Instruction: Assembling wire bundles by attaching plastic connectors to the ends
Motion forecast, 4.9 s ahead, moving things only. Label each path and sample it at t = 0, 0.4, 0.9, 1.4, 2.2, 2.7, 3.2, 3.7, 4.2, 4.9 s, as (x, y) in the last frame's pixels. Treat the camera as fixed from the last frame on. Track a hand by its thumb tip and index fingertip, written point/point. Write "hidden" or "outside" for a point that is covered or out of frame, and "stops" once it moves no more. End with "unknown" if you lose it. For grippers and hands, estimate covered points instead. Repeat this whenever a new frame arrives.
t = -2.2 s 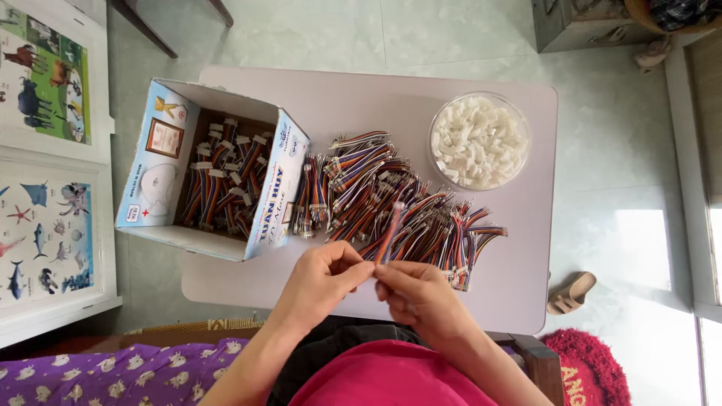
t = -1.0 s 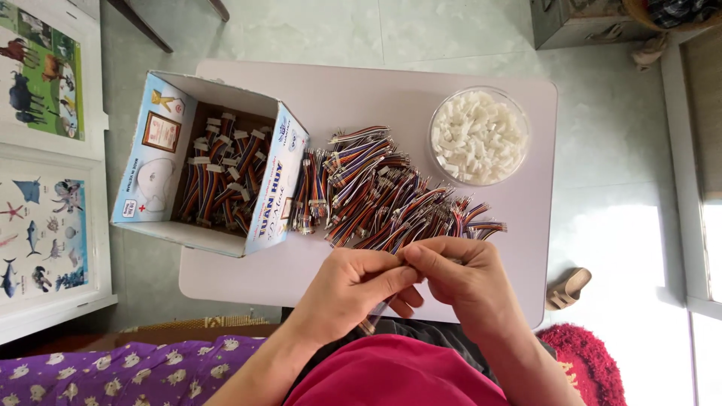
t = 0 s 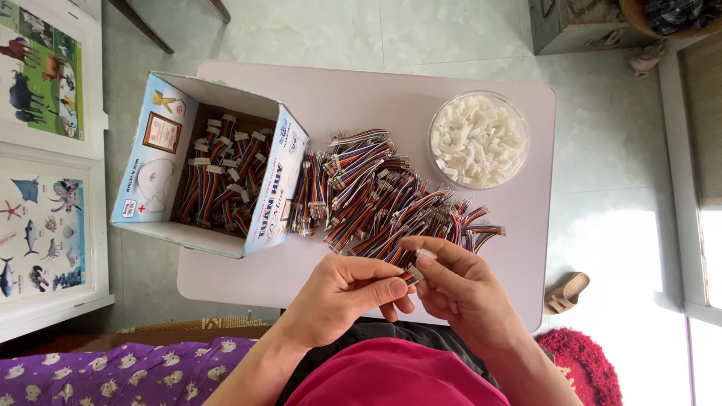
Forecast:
multicolored wire bundle: (404, 279) (408, 285) (399, 296) (399, 295) (399, 296) (395, 296) (394, 284) (393, 280) (384, 279) hidden
white plastic connector: (425, 256) (408, 270) (407, 289) (411, 288) (410, 292) (408, 294) (408, 286) (402, 279) (394, 280) hidden
handful of white connectors: hidden hidden hidden (451, 313) (457, 313) (453, 306) (449, 298) (445, 290) (433, 292) (456, 274)
left hand: (404, 288)/(414, 296) (407, 292)/(414, 300) (396, 303)/(401, 313) (396, 303)/(399, 315) (397, 305)/(391, 320) (394, 306)/(387, 320) (400, 296)/(395, 313) (397, 289)/(386, 309) (385, 284)/(367, 309) (362, 269)/(339, 255)
right hand: (422, 258)/(402, 244) (417, 288)/(399, 252) (416, 301)/(401, 284) (417, 291)/(406, 284) (419, 297)/(405, 284) (414, 297)/(403, 285) (413, 287)/(405, 284) (403, 285)/(398, 278) (392, 284)/(388, 283) (445, 235)/(430, 237)

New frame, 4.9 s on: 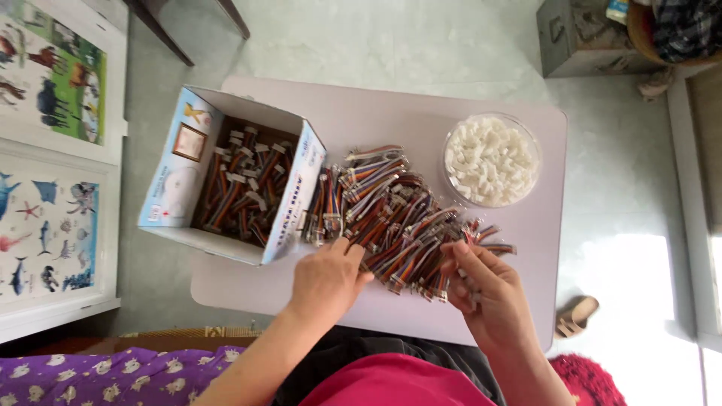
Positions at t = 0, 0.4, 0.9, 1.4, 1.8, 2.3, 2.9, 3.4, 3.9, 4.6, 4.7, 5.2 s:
multicolored wire bundle: hidden hidden (385, 242) (390, 255) (396, 301) (386, 297) (398, 270) (399, 281) (406, 294) (403, 297) stops
white plastic connector: hidden hidden hidden hidden hidden hidden (415, 273) (410, 276) (413, 285) (413, 294) (413, 294) (411, 300)
handful of white connectors: (469, 288) (426, 308) (411, 313) hidden hidden hidden (440, 291) (445, 318) (451, 322) (456, 325) stops
left hand: (374, 280)/(352, 265) (352, 257)/(345, 263) (375, 275)/(378, 276) (401, 257)/(415, 256) (420, 286)/(432, 290) (416, 280)/(419, 300) (399, 277)/(405, 289) (398, 288)/(404, 298) (405, 299)/(404, 316) (402, 304)/(397, 317) stops
right hand: (459, 249)/(443, 250) (403, 272)/(388, 265) (383, 275)/(374, 288) (391, 294)/(379, 306) (426, 257)/(403, 259) (416, 260)/(401, 265) (420, 271)/(411, 254) (415, 288)/(402, 284) (418, 292)/(406, 280) (420, 300)/(410, 290) (418, 300)/(408, 291) (417, 307)/(405, 295)

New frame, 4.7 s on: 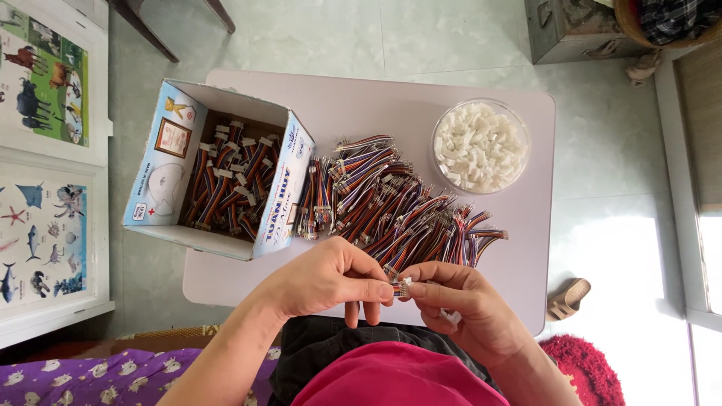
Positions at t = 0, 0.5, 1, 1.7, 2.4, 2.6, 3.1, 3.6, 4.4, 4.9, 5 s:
multicolored wire bundle: (396, 289) (393, 292) (391, 293) (385, 289) (381, 290) (390, 290) (390, 282) (386, 286) hidden hidden hidden
multicolored wire bundle: hidden hidden hidden hidden hidden hidden hidden hidden hidden (343, 195) (389, 222)
handful of white connectors: (449, 315) (450, 318) (446, 322) (432, 299) (448, 321) (448, 321) (435, 289) (429, 298) (445, 293) (415, 290) (402, 291)
left hand: (394, 296)/(389, 309) (390, 298)/(385, 308) (389, 299)/(387, 309) (386, 293)/(379, 303) (391, 269)/(381, 299) (391, 278)/(373, 308) (391, 283)/(378, 308) (386, 289)/(358, 309) (336, 213)/(348, 202) (342, 221)/(349, 209) (364, 246)/(367, 217)
right hand: (411, 291)/(401, 282) (411, 297)/(398, 287) (403, 297)/(398, 290) (392, 294)/(391, 295) (405, 291)/(399, 286) (406, 293)/(402, 289) (398, 285)/(397, 283) (390, 289)/(388, 289) (427, 252)/(414, 249) (396, 250)/(377, 246) (383, 250)/(366, 236)

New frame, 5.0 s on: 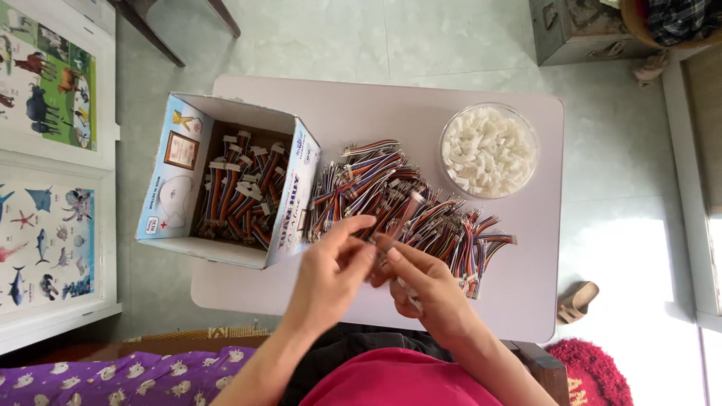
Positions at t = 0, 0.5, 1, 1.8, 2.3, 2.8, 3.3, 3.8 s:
multicolored wire bundle: (397, 228) (398, 255) (392, 273) (410, 280) (420, 293) (415, 300) stops
white plastic connector: hidden hidden hidden hidden (420, 274) (425, 294) stops
handful of white connectors: (411, 297) hidden hidden (433, 275) (447, 293) (445, 288) hidden hidden
left hand: (373, 252)/(375, 222) (400, 272)/(414, 265) (396, 254)/(411, 252) (413, 284)/(416, 304) (420, 299)/(421, 317) (417, 304)/(413, 324) stops
right hand: (392, 255)/(374, 241) (390, 285)/(381, 294) (398, 310)/(385, 315) (441, 268)/(414, 244) (429, 276)/(417, 254) (423, 295)/(418, 287) (432, 298)/(419, 287) (435, 302)/(420, 287)

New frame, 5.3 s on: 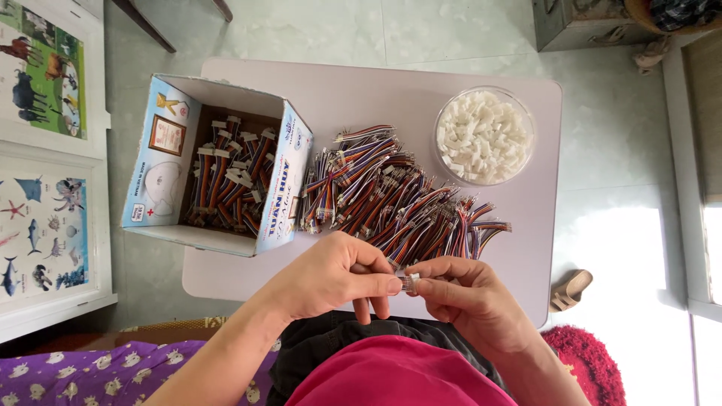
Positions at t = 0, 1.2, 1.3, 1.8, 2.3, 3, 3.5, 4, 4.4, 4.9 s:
multicolored wire bundle: (399, 283) (399, 281) (395, 278) (388, 275) (382, 271) hidden hidden hidden hidden hidden
multicolored wire bundle: hidden hidden hidden hidden hidden hidden (369, 226) (380, 249) (394, 292) (394, 293)
white plastic connector: (412, 282) (407, 283) (403, 279) (396, 275) (390, 271) hidden hidden hidden hidden hidden
handful of white connectors: hidden hidden (442, 290) (435, 286) (428, 283) hidden hidden hidden hidden hidden
left hand: (402, 287)/(396, 300) (402, 291)/(395, 306) (397, 284)/(392, 302) (389, 279)/(379, 301) (381, 275)/(360, 299) (315, 221)/(323, 206) (373, 250)/(371, 243) (389, 248)/(403, 247) (410, 276)/(426, 279) (423, 273)/(425, 288)
right hand: (418, 288)/(410, 277) (408, 285)/(406, 284) (402, 282)/(400, 280) (392, 278)/(394, 279) (390, 274)/(386, 274) (426, 243)/(410, 244) (373, 258)/(358, 273) (392, 282)/(391, 300) (431, 260)/(403, 258) (422, 253)/(413, 265)

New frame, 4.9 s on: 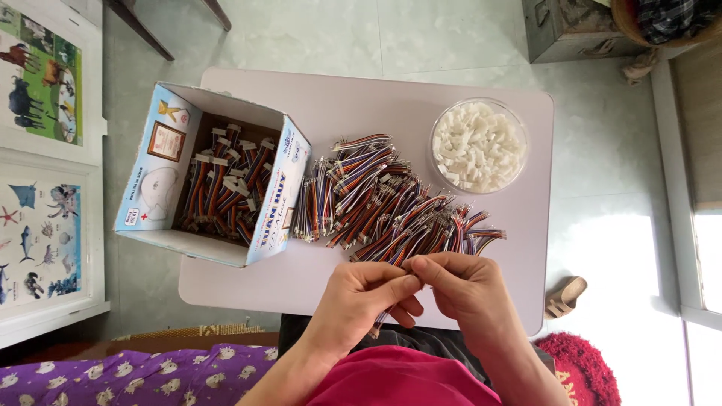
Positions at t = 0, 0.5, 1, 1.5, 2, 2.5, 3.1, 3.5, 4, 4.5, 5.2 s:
multicolored wire bundle: (389, 300) (400, 272) (405, 298) (413, 300) (406, 299) (407, 297) (407, 297) (404, 299) (406, 303) (396, 294) (392, 284)
white plastic connector: hidden (421, 267) (414, 292) (414, 286) (415, 289) (418, 293) (419, 294) (415, 296) (418, 303) (405, 293) (400, 286)
left hand: (418, 280)/(420, 295) (398, 275)/(408, 289) (405, 307)/(415, 317) (412, 306)/(410, 326) (404, 306)/(405, 324) (406, 301)/(404, 320) (406, 303)/(406, 317) (403, 304)/(399, 318) (406, 308)/(403, 321) (399, 301)/(391, 322) (392, 289)/(387, 312)
right hand: (417, 259)/(408, 272) (426, 274)/(411, 259) (415, 294)/(408, 289) (423, 282)/(415, 280) (424, 297)/(411, 283) (429, 297)/(416, 281) (426, 298)/(415, 286) (423, 303)/(412, 291) (426, 308)/(415, 298) (402, 298)/(404, 299) (398, 292)/(396, 288)

